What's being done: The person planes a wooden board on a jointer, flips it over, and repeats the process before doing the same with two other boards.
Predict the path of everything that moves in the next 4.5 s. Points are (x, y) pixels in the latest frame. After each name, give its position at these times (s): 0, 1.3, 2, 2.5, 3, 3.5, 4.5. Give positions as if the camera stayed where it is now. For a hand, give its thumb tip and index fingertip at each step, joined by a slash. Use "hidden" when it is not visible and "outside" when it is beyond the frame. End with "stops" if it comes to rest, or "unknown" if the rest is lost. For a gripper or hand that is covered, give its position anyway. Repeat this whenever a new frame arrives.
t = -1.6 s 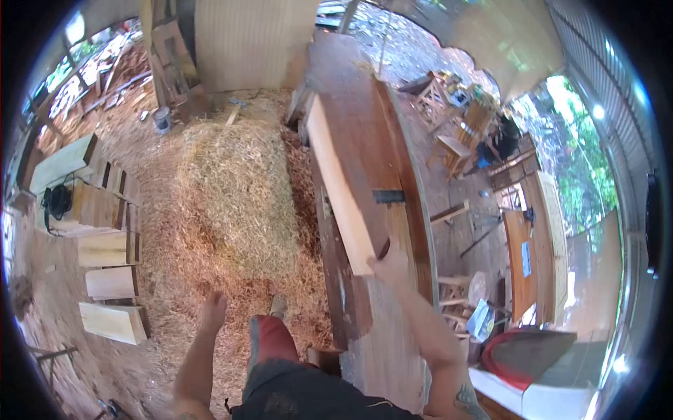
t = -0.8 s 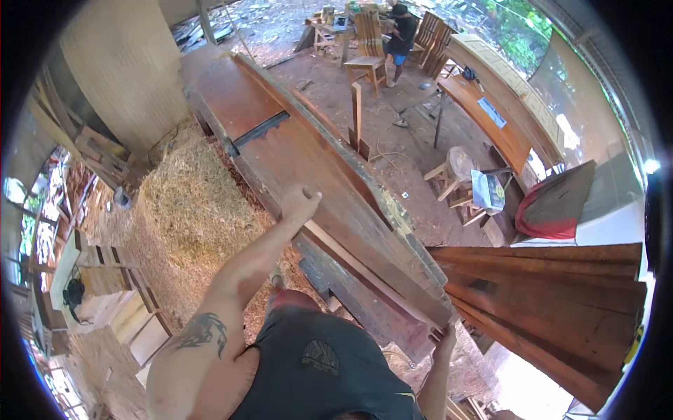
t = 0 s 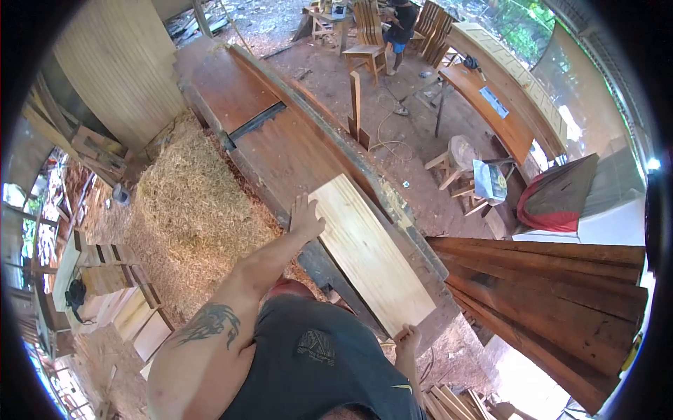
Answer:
thick light wooden board: (371, 256) (314, 160) (298, 141) (288, 137) (275, 126) (266, 121) (259, 114)
left hand: (324, 221)/(317, 201) (318, 137)/(304, 125) (301, 119)/(289, 109) (294, 113)/(282, 103) (285, 104)/(273, 97) unknown
right hand: (412, 324)/(410, 330) (366, 225)/(365, 217) (297, 192)/(295, 174) (272, 177)/(271, 159) (264, 168)/(262, 151) (260, 161)/(259, 143) (246, 141)/(247, 121)

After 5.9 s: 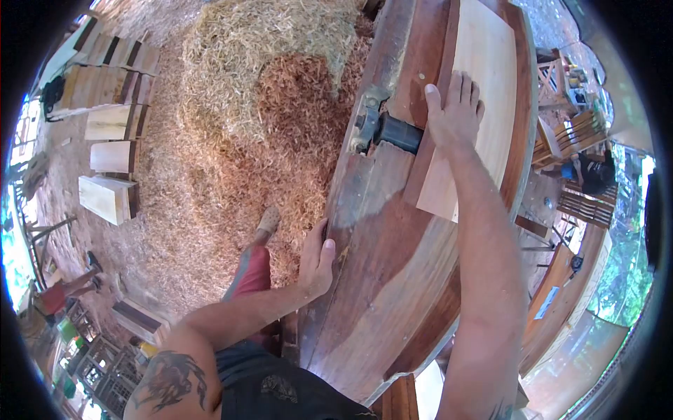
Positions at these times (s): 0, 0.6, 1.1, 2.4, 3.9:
thick light wooden board: (471, 105) (476, 83) (479, 58) (485, 24) outside
left hand: (329, 242)/(323, 221) (332, 242)/(324, 219) (333, 243)/(323, 221) (336, 244)/(323, 221) (174, 330)/(171, 324)
right hand: (428, 87)/(459, 71) (435, 60)/(462, 48) (440, 33)/(465, 26) (488, 23)/(511, 16) outside

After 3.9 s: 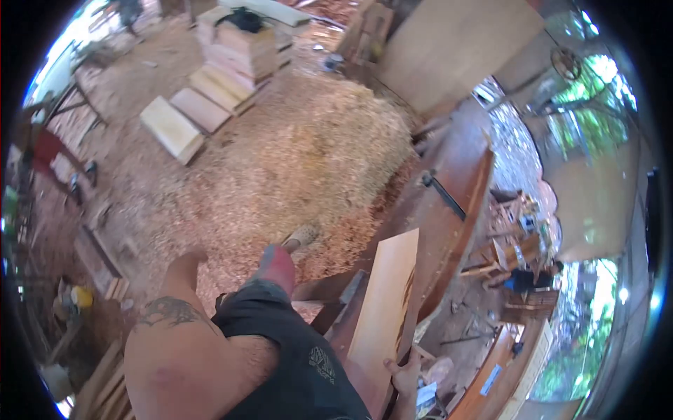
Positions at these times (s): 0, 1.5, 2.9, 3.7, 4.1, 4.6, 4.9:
thick light wooden board: (387, 310) (123, 213) (120, 29) (121, 27) (116, 40) (164, 76) (194, 83)
left hand: (207, 256)/(202, 252) (140, 229)/(148, 201) (114, 55)/(129, 54) (130, 71)/(138, 65) (129, 154)/(127, 159) (108, 189)/(109, 196) (104, 195)/(106, 204)
right hand: (387, 361)/(404, 341) (142, 234)/(145, 206) outside outside outside (190, 52)/(208, 42) (214, 61)/(228, 56)

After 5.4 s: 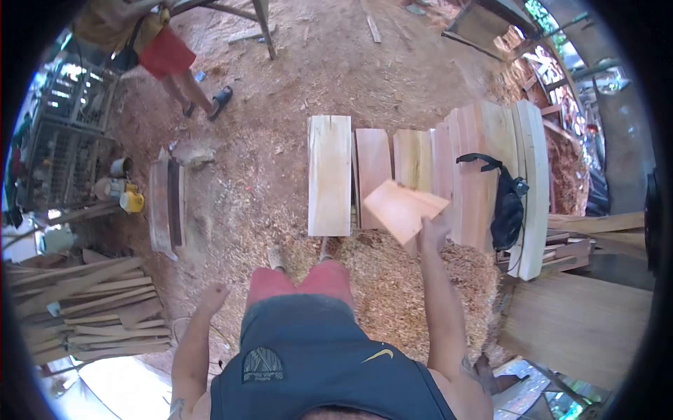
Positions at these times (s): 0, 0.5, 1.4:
thick light wooden board: (404, 209) (390, 164) (380, 180)
left hand: (228, 289)/(225, 289) (233, 307)/(228, 306) (246, 307)/(244, 307)
right hand: (422, 218)/(442, 221) (396, 191)/(397, 198) (363, 261)/(366, 265)

